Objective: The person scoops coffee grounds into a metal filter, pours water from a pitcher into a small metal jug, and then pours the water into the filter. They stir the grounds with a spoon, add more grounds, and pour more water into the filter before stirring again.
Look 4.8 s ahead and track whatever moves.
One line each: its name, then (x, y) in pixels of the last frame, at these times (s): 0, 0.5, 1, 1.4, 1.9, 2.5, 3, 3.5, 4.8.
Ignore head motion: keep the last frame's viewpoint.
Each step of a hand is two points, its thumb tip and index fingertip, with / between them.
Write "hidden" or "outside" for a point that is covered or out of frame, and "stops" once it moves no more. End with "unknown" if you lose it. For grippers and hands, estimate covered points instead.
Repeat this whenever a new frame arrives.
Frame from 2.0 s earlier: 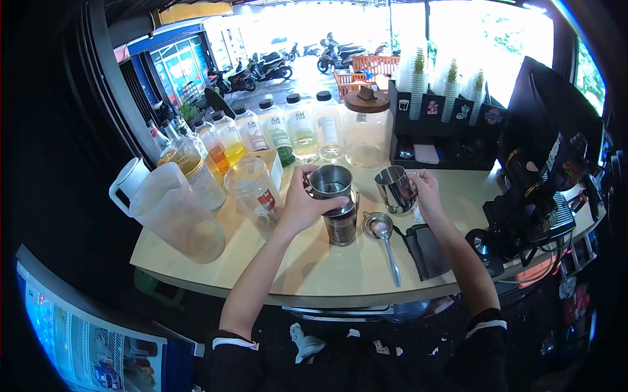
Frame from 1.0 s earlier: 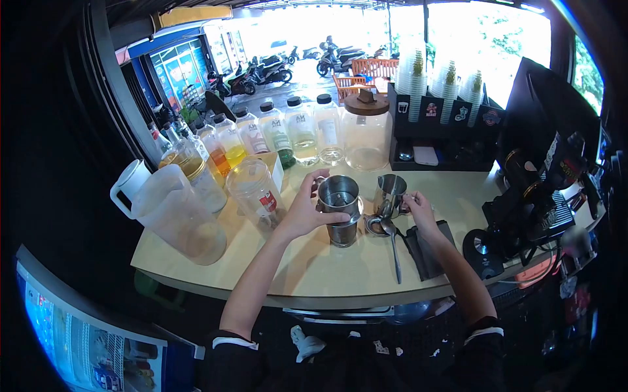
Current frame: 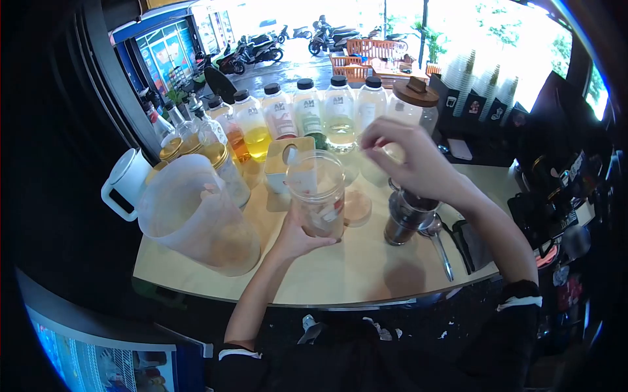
white plastic spoon: hidden hidden hidden hidden hidden hidden (309, 192) (315, 173) (457, 182)
left hand: (334, 241)/(316, 191) (325, 238)/(310, 196) (325, 236)/(305, 193) (325, 235)/(304, 194) (324, 236)/(303, 194) (322, 233)/(298, 192) (321, 233)/(296, 194) (323, 233)/(297, 196) (341, 228)/(317, 198)
right hand: (372, 152)/(369, 143) (314, 201)/(311, 193) (323, 201)/(320, 194) (322, 192)/(323, 189) (322, 195)/(322, 192) (321, 198)/(321, 193) (325, 177)/(318, 182) (350, 160)/(340, 162) (473, 182)/(470, 178)

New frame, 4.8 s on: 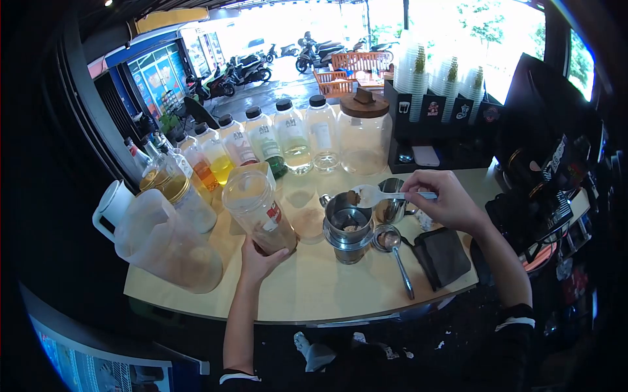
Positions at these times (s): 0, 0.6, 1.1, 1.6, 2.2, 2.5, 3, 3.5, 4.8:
small steel jug: (391, 204) (391, 204) (391, 204) (391, 204) (391, 204) (391, 204) (391, 204) (393, 202) (401, 195)
white plastic spoon: (389, 196) (388, 192) (382, 206) (374, 200) (251, 196) (251, 213) hidden hidden hidden
right hand: (407, 194)/(406, 189) (407, 191)/(405, 185) (404, 204)/(403, 197) (398, 200)/(396, 194) (260, 179)/(261, 177) (257, 192)/(260, 191) (407, 198)/(412, 186) (409, 208)/(410, 211) (425, 178)/(430, 187)

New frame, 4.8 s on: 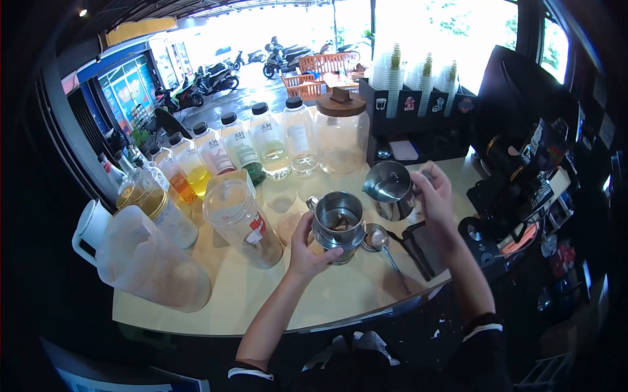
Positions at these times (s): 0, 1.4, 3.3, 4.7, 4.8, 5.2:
small steel jug: (390, 190) (375, 183) (365, 170) (376, 193) (376, 194) (377, 187)
right hand: (412, 170)/(418, 179) (378, 156)/(391, 158) (366, 143)/(384, 145) (393, 180)/(397, 186) (400, 182)/(405, 183) (404, 272)/(394, 266)

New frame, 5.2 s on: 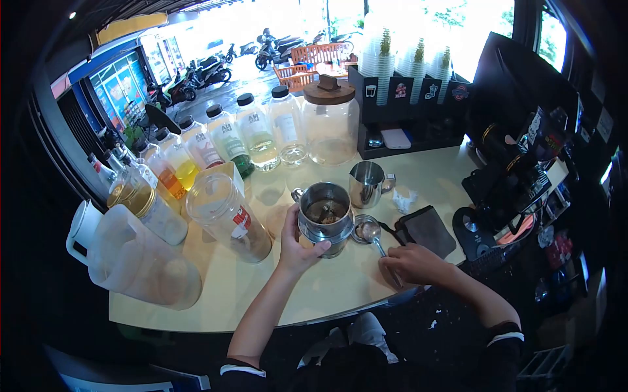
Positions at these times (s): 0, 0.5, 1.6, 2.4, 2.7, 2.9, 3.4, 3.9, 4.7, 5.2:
long metal spoon: (379, 246) (406, 203) (356, 197) (359, 198) (359, 200) (365, 194) (365, 193) (377, 201) (384, 181) (385, 178)
left hand: (331, 241)/(307, 199) (332, 241)/(308, 198) (331, 242)/(307, 199) (347, 221)/(296, 192) (346, 223)/(299, 184) (342, 225)/(297, 180) (342, 227)/(295, 171) (339, 228)/(298, 163) (339, 231)/(307, 169) (338, 230)/(310, 176)
right hand: (397, 265)/(386, 259) (414, 214)/(412, 209) (361, 212)/(352, 199) (366, 216)/(355, 199) (364, 220)/(358, 203) (368, 216)/(358, 196) (377, 218)/(360, 200) (381, 217)/(367, 203) (389, 185)/(375, 189) (389, 177)/(376, 187)

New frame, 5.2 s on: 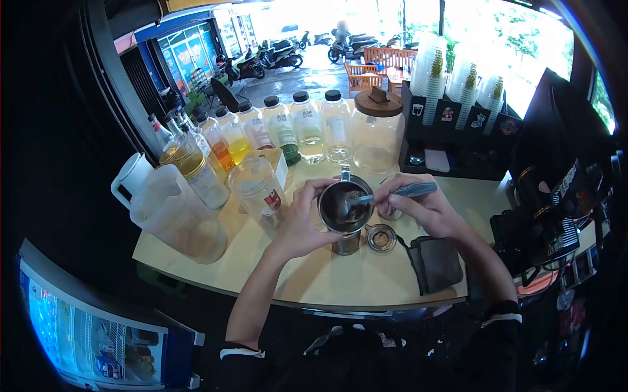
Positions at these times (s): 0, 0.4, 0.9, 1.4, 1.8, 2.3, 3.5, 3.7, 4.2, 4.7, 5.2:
long metal spoon: (381, 196) (379, 200) (378, 217) (376, 223) (376, 221) (381, 219) (375, 208) (374, 198) (368, 185) (370, 181) (374, 189)
left hand: (346, 230)/(333, 179) (347, 232)/(336, 178) (349, 224)/(333, 174) (357, 223)/(344, 175) (361, 221)/(345, 174) (361, 221)/(342, 174) (339, 224)/(326, 169) (336, 222)/(324, 169) (337, 221)/(323, 169) (338, 224)/(330, 170) (336, 225)/(335, 171)
right hand: (391, 196)/(380, 201) (386, 204)/(377, 202) (390, 234)/(376, 213) (382, 231)/(374, 213) (379, 233)/(375, 218) (381, 232)/(378, 214) (372, 218)/(363, 204) (372, 207)/(366, 200) (370, 188)/(362, 190) (375, 181)/(365, 186) (374, 178)/(366, 192)

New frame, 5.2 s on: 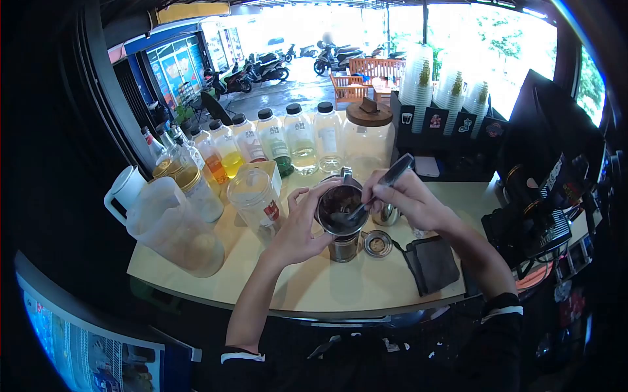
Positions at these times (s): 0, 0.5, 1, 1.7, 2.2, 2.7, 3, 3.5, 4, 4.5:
long metal spoon: (374, 194) (378, 195) (383, 194) (397, 193) (409, 186) (398, 199) (409, 200) (404, 240) (371, 275) (372, 269)
left hand: (337, 231)/(334, 179) (342, 234)/(339, 183) (343, 232)/(340, 181) (347, 235)/(346, 181) (345, 230)/(336, 178) (347, 228)/(338, 179) (345, 227)/(334, 178) (352, 221)/(323, 177) (354, 225)/(326, 182) (348, 221)/(321, 180)
right hand: (374, 183)/(367, 197) (378, 191)/(370, 201) (380, 189)/(373, 202) (384, 191)/(379, 199) (396, 179)/(388, 183) (379, 206)/(383, 200) (388, 203)/(387, 197) (405, 234)/(401, 222) (376, 281)/(374, 276) (408, 209)/(410, 199)

